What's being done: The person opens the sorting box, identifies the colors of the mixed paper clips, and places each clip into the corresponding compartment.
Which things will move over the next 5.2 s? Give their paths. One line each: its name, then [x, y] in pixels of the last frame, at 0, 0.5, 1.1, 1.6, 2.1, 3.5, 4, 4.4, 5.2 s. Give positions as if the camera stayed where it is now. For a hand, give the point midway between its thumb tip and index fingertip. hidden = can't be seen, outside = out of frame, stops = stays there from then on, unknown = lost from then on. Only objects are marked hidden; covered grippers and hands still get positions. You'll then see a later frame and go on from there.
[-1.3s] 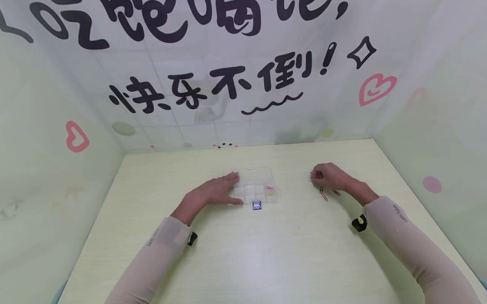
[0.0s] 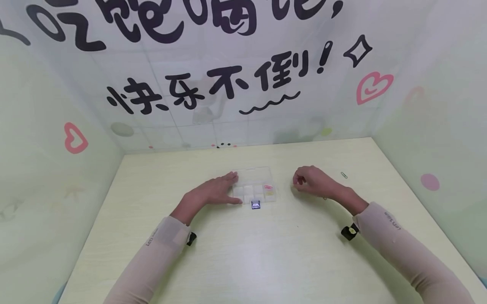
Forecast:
yellow paper clip: [293, 187] [281, 191] [269, 193] stops
right hand: [289, 185] [276, 189] [265, 192] [266, 189] [277, 185] [309, 176] [317, 178] stops

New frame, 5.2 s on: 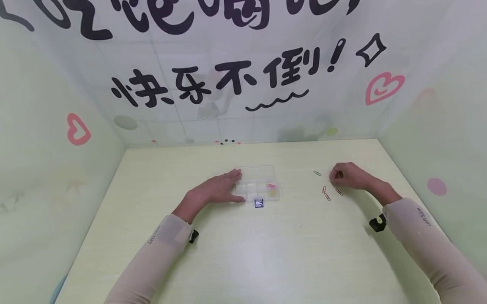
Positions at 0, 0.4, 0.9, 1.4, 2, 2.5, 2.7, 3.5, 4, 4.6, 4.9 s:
yellow paper clip: [331, 181] [324, 180] [316, 181] [299, 186] [281, 190] [273, 192] stops
right hand: [324, 180] [320, 178] [311, 179] [294, 184] [277, 189] [268, 191] [267, 191] [281, 185] [295, 180] [308, 175] [313, 175]

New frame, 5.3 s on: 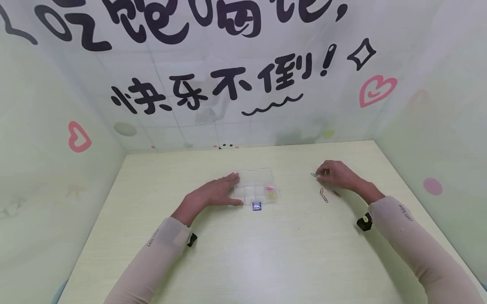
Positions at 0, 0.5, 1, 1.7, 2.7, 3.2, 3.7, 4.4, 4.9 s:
green paper clip: [314, 175] [313, 177] [313, 177] [307, 177] [287, 182] [273, 182] [262, 185] [260, 189] [260, 189]
right hand: [311, 177] [309, 177] [309, 177] [304, 179] [283, 182] [270, 184] [259, 186] [256, 185] [269, 183]

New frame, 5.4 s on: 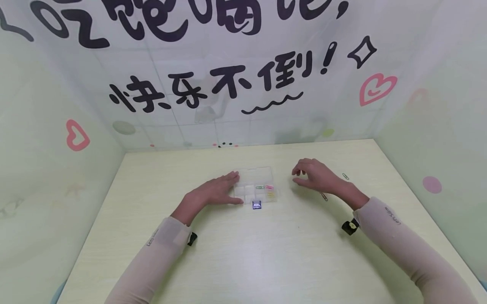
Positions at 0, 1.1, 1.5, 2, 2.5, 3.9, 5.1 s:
green paper clip: [345, 176] hidden hidden [345, 176] [345, 176] [334, 174] [301, 176]
right hand: [287, 178] [322, 173] [329, 173] [336, 176] [338, 176] [330, 176] [297, 176]

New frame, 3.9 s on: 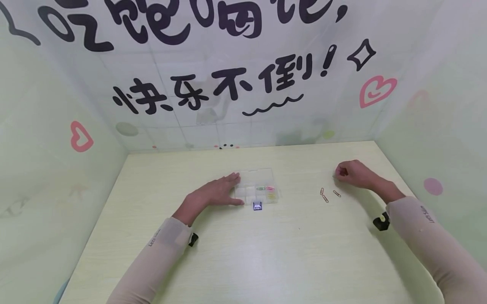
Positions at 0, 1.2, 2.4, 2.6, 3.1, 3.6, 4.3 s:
green paper clip: [335, 176] [302, 178] [264, 184] [261, 186] stops
right hand: [330, 177] [297, 177] [260, 185] [257, 186] [256, 185] [268, 183] [289, 182]

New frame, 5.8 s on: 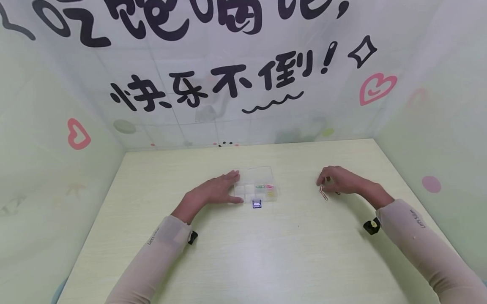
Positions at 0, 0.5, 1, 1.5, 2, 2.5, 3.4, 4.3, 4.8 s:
red paper clip: [321, 188] [320, 188] [319, 189] [314, 182] [304, 181] [290, 184] [267, 190] [260, 194] [260, 195]
right hand: [313, 187] [313, 189] [313, 189] [309, 183] [299, 183] [286, 186] [262, 190] [257, 190] [267, 187]

